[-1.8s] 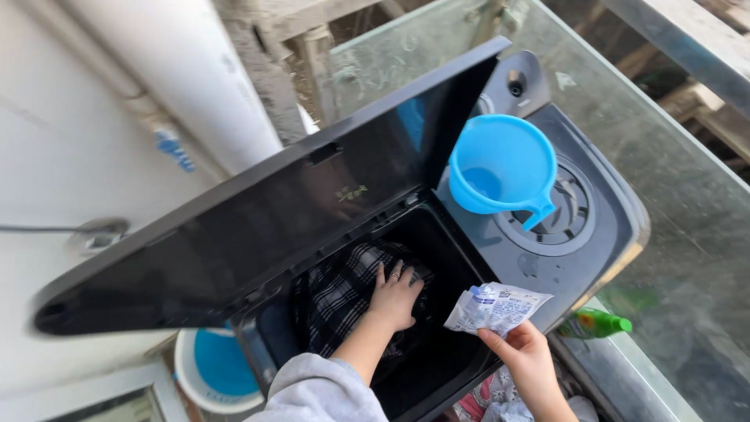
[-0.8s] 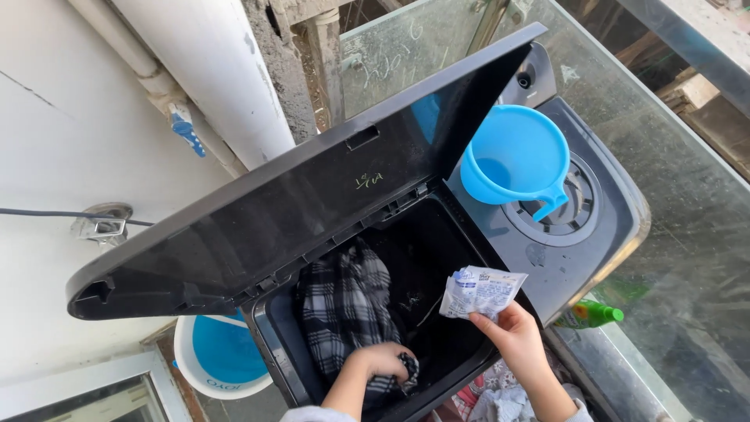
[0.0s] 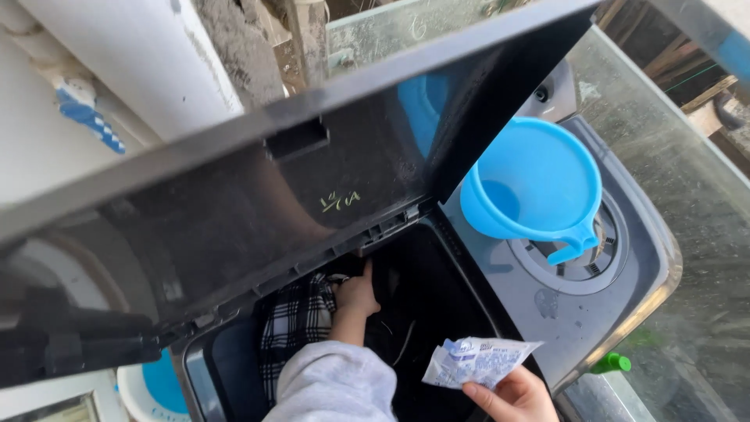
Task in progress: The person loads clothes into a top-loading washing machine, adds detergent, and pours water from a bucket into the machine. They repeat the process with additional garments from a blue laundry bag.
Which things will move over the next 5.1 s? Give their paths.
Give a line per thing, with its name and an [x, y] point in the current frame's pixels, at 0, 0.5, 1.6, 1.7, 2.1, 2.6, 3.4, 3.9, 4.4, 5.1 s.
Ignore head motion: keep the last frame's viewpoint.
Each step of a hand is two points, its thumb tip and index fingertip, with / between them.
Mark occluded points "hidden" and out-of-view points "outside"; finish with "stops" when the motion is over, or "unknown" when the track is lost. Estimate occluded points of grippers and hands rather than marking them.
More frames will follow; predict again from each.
black and white plaid garment: [299, 322] [308, 356] [308, 356] [308, 356] [308, 356] [313, 341] [342, 301] [318, 321] stops
black garment: [387, 322] [387, 364] [383, 394] [385, 388] [388, 381] stops
detergent sachet: [478, 362] [466, 342] [342, 296] [360, 287] [345, 293] [374, 301] [397, 326] [348, 399] [324, 360] [318, 362]
left hand: [377, 308]/[370, 258] [368, 400]/[369, 402] outside/[381, 393] outside/[381, 392] outside/[382, 389] [351, 363]/[305, 362] [324, 311]/[311, 300] outside/[235, 411] outside/[219, 418] outside
right hand: [468, 385]/[469, 353] [460, 377]/[458, 346] [340, 316]/[345, 305] [354, 300]/[362, 291] [346, 314]/[344, 300] [379, 331]/[367, 306] [398, 356]/[393, 343] [371, 389]/[363, 384] [355, 357]/[347, 350] [344, 353]/[337, 350]

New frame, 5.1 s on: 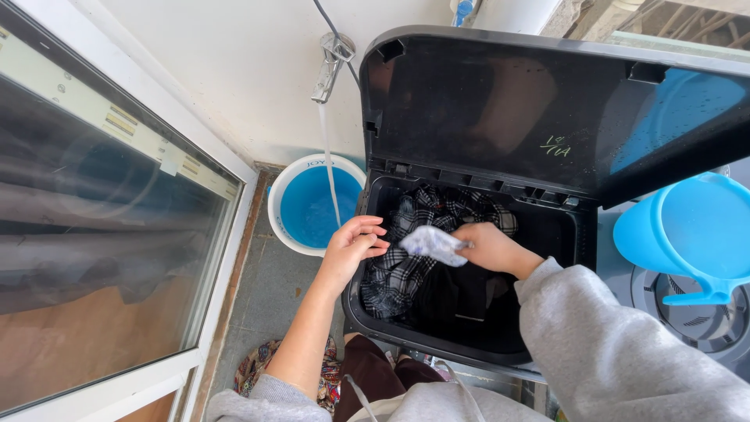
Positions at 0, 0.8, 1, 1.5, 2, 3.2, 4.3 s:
black garment: [459, 295] [479, 261] [463, 270] [437, 230] [441, 226] [443, 224] [452, 246]
detergent sachet: [434, 245] [596, 312] [604, 339] [574, 353] [545, 329] [597, 271] [672, 323]
left hand: [373, 236]/[382, 221] [469, 307]/[485, 316] [455, 324]/[469, 334] [436, 266]/[433, 265] [426, 252]/[426, 250] [425, 257]/[426, 255] [602, 334]/[609, 317]
right hand: [455, 252]/[450, 248] [585, 326]/[581, 310] [588, 346]/[588, 329] [567, 369]/[567, 351] [603, 364]/[565, 335] [654, 311]/[615, 282] [633, 341]/[651, 317]

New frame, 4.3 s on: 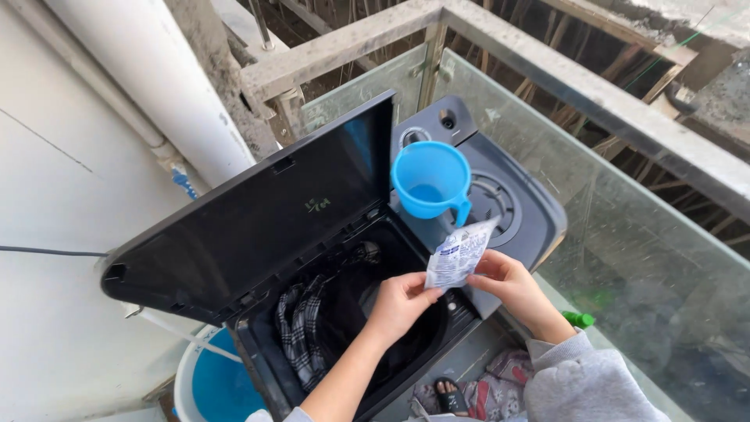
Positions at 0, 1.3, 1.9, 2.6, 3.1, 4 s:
detergent sachet: [459, 254] [464, 162] [476, 176] stops
left hand: [448, 290]/[445, 275] [436, 286]/[436, 277] [326, 384]/[321, 363] outside outside outside
right hand: [459, 281]/[455, 257] [477, 184]/[481, 165] [364, 260]/[359, 250] [146, 397]/[130, 391] [156, 280]/[138, 260] [274, 385]/[300, 374]

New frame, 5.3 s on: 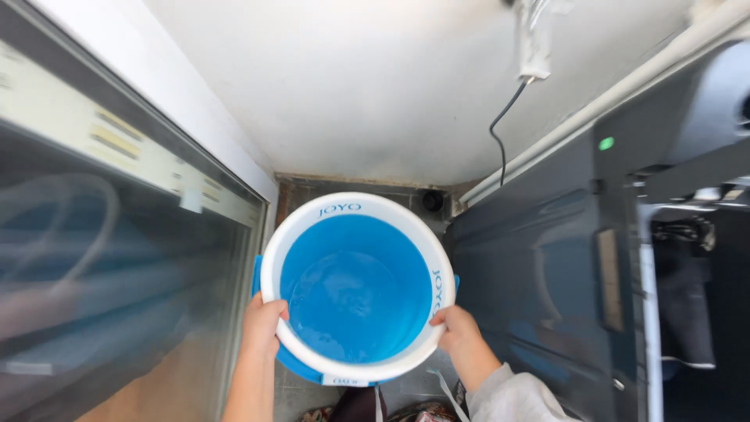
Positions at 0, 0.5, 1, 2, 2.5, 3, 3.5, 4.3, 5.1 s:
blue bucket with white rim: [356, 290] outside outside outside outside outside outside hidden outside
left hand: [285, 316]/[278, 308] outside unknown
right hand: [432, 325]/[438, 307] outside/[520, 403] outside outside outside outside/[717, 375] [720, 397]/[670, 410] [726, 407]/[677, 417] outside/[691, 381]

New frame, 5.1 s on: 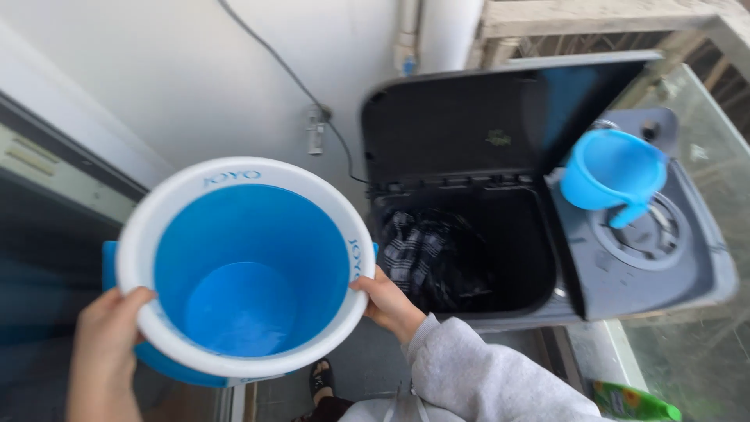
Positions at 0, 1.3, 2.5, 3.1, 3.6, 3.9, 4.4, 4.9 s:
blue bucket with white rim: [244, 272] [304, 235] [322, 257] stops
washing machine lid: [492, 123] [492, 123] [492, 123] [492, 123] [480, 127] [501, 190] [504, 181] [509, 175]
left hand: [150, 294]/[151, 291] [260, 266]/[259, 260] [298, 284]/[290, 289] [297, 230]/[300, 227] [368, 135]/[389, 116] [371, 191]/[393, 162] [378, 192]/[392, 173] [383, 191]/[394, 168]
right hand: [347, 284]/[351, 254] [340, 124]/[339, 111] [343, 286]/[362, 290] [305, 221]/[305, 220] [541, 198]/[539, 188] [663, 145]/[650, 149] [535, 135]/[527, 141] [546, 148]/[521, 139]

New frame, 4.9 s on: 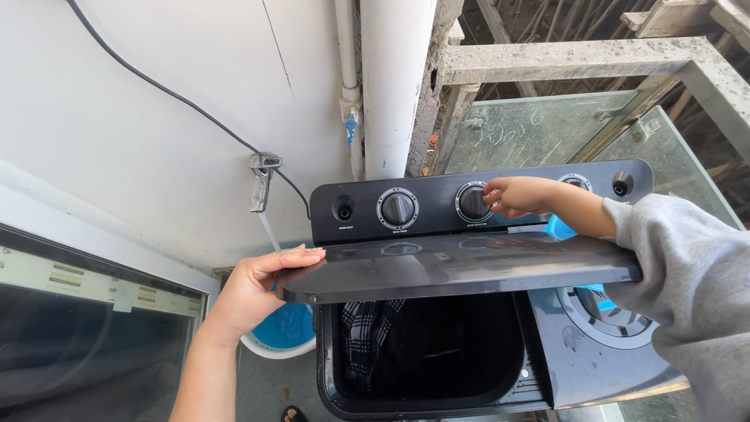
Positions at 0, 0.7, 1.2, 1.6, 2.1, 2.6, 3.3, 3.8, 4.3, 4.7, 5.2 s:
washing machine lid: [459, 266] [443, 257] [422, 200] [429, 198] stops
left hand: [308, 286]/[319, 261] [295, 293]/[313, 252] [280, 211]/[291, 190] [271, 224]/[255, 191] [318, 335]/[324, 313] [248, 333]/[262, 313] [155, 344]/[172, 328] [201, 361]/[219, 350] [252, 403]/[269, 387] [298, 395]/[316, 384] outside
right hand: [510, 212]/[485, 195] [602, 172]/[573, 167] [639, 237]/[614, 228] [616, 266]/[594, 252] [507, 314]/[488, 302] [387, 307]/[374, 300] [287, 358]/[282, 345] [339, 405]/[334, 391] outside/[431, 411] outside outside

